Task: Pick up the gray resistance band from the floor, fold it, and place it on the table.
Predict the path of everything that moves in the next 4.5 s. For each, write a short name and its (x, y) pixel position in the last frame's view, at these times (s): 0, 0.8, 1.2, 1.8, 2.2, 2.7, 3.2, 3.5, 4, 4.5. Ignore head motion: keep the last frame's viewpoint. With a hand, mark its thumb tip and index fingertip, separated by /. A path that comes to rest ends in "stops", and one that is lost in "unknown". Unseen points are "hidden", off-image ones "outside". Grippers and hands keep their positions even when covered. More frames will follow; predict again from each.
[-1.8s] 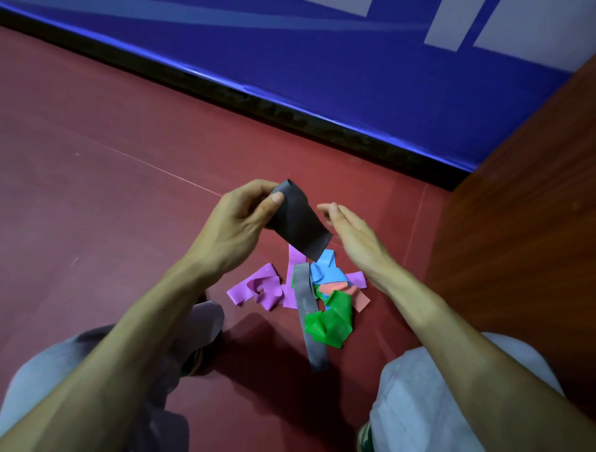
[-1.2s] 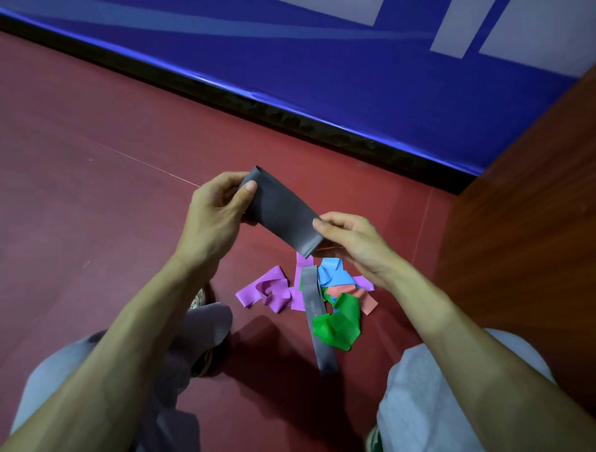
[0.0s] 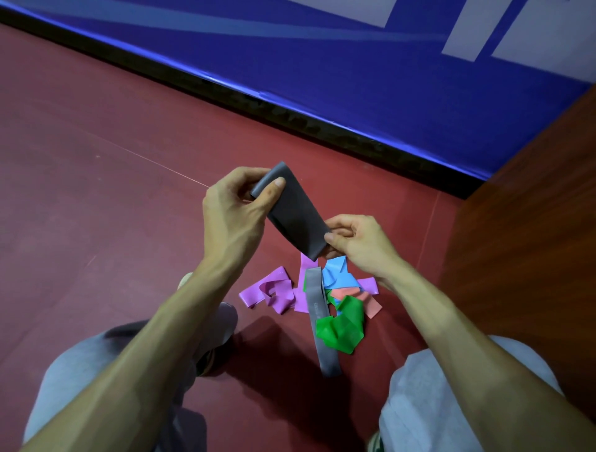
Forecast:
gray resistance band: (295, 212) (323, 242) (336, 254) hidden hidden hidden hidden hidden hidden hidden
left hand: (279, 179)/(278, 171) (329, 221)/(319, 192) (331, 230)/(330, 224) unknown
right hand: (327, 238)/(317, 230) (329, 211)/(325, 203) (350, 218)/(350, 216) unknown

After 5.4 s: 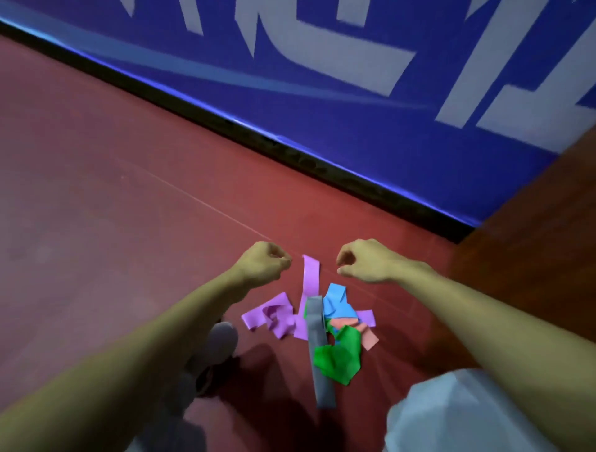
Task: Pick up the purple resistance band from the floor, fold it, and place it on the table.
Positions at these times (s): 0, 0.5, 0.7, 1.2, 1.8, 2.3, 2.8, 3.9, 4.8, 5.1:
purple resistance band: (274, 314) (274, 314) (277, 310) (281, 305) (307, 319) (327, 313) (317, 274) (334, 277) (335, 270) (329, 252)
left hand: (284, 263)/(289, 268) (281, 315)/(276, 312) (274, 325)/(271, 316) (283, 325)/(278, 323) (298, 297)/(310, 280) (338, 293)/(369, 268) (303, 229)/(312, 209) (320, 289)/(322, 290) (328, 251)/(330, 253) (307, 222)/(310, 221)
right hand: (338, 270)/(337, 267) (314, 318)/(309, 320) (312, 323)/(307, 324) (316, 321)/(313, 323) (341, 303)/(335, 299) (363, 314)/(332, 288) (330, 301)/(334, 296) (357, 258)/(359, 250) (328, 284)/(328, 255) (329, 280)/(336, 280)

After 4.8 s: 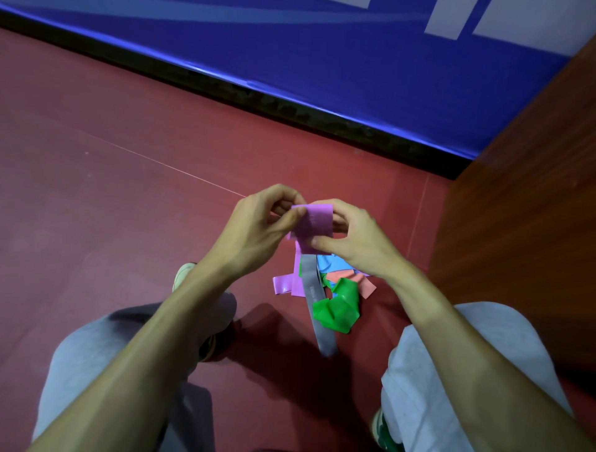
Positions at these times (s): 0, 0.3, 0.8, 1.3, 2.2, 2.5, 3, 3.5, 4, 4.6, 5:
purple resistance band: (314, 227) (305, 208) (295, 198) (295, 210) (317, 248) hidden hidden hidden hidden hidden hidden
left hand: (301, 207)/(304, 210) (273, 176)/(275, 175) (269, 167)/(274, 165) (288, 178)/(291, 169) (318, 187)/(321, 169) unknown
right hand: (308, 243)/(305, 212) (309, 238)/(318, 237) (312, 238)/(312, 239) (301, 250)/(303, 209) (362, 174)/(352, 158) unknown

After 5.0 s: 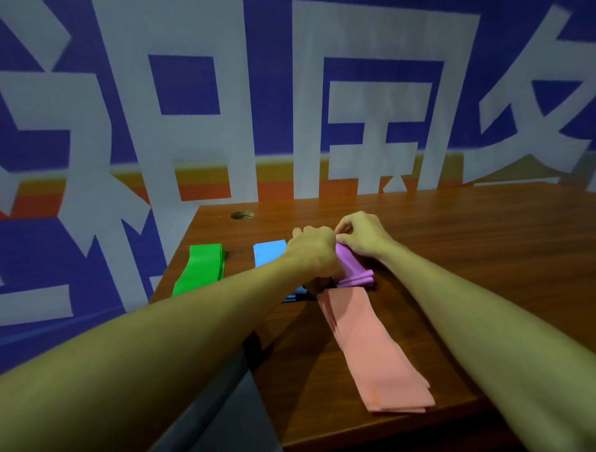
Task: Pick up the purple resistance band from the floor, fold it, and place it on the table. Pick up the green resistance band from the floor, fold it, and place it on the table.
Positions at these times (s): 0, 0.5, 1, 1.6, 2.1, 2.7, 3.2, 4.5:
purple resistance band: (352, 265) (337, 258) (337, 258) hidden hidden hidden hidden hidden
left hand: (348, 265)/(329, 258) (229, 217)/(234, 212) outside outside outside outside outside outside
right hand: (336, 235)/(335, 235) (275, 215)/(269, 211) outside outside outside outside outside outside

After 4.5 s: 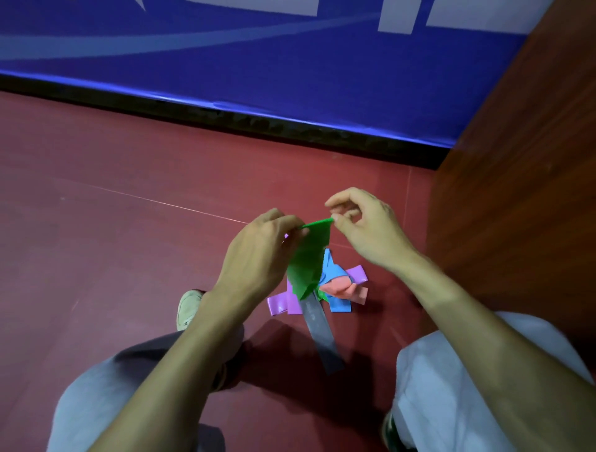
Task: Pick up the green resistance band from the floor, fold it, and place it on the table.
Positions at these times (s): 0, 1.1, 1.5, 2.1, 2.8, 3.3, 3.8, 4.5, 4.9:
green resistance band: (308, 256) (332, 232) (348, 212) (322, 225) (304, 243) (309, 234) (312, 227) (262, 205) (269, 213)
left hand: (305, 225)/(305, 228) (318, 230)/(329, 233) (328, 239)/(337, 245) (306, 229)/(316, 215) (291, 222)/(279, 206) (302, 222)/(300, 217) (302, 207)/(307, 197) (224, 175)/(226, 168) (263, 181)/(264, 179)
right hand: (336, 216)/(326, 207) (339, 186)/(336, 188) (372, 165)/(368, 162) (345, 196)/(335, 202) (315, 227)/(310, 214) (316, 217)/(313, 218) (332, 183)/(306, 217) (299, 243)/(298, 234) (311, 239)/(307, 219)

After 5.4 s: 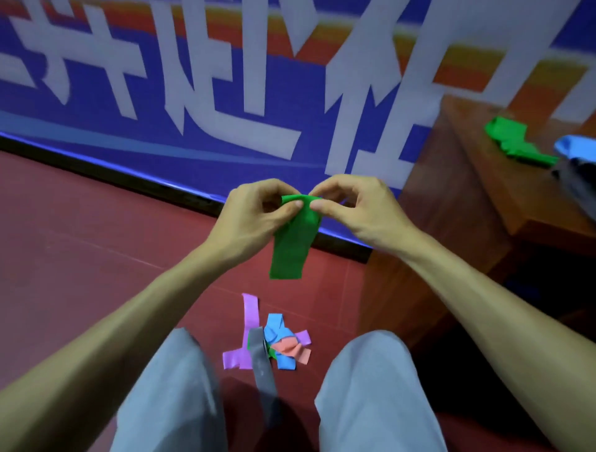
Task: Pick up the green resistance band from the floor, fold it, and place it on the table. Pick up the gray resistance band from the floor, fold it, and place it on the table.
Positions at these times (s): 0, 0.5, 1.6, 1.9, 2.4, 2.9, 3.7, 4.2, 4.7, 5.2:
green resistance band: (294, 237) (415, 179) (580, 103) (537, 135) (512, 146) (507, 142) (507, 142) hidden hidden hidden
gray resistance band: (263, 373) (263, 373) (263, 373) (263, 373) (263, 373) (263, 373) (263, 373) (263, 373) (262, 372) (263, 357)
left hand: (300, 202)/(303, 203) (414, 117)/(400, 132) (561, 127)/(553, 136) (535, 147)/(513, 140) (518, 145)/(504, 127) (515, 121)/(504, 126) (254, 229)/(256, 232) (243, 309)/(246, 311) (238, 349)/(242, 350) (232, 330)/(239, 331)
right hand: (309, 203)/(309, 198) (453, 77)/(455, 79) outside (546, 97)/(552, 97) (508, 121)/(509, 124) (546, 105)/(535, 106) (299, 235)/(301, 235) (273, 306)/(269, 312) (258, 332)/(258, 324) (263, 321)/(259, 321)

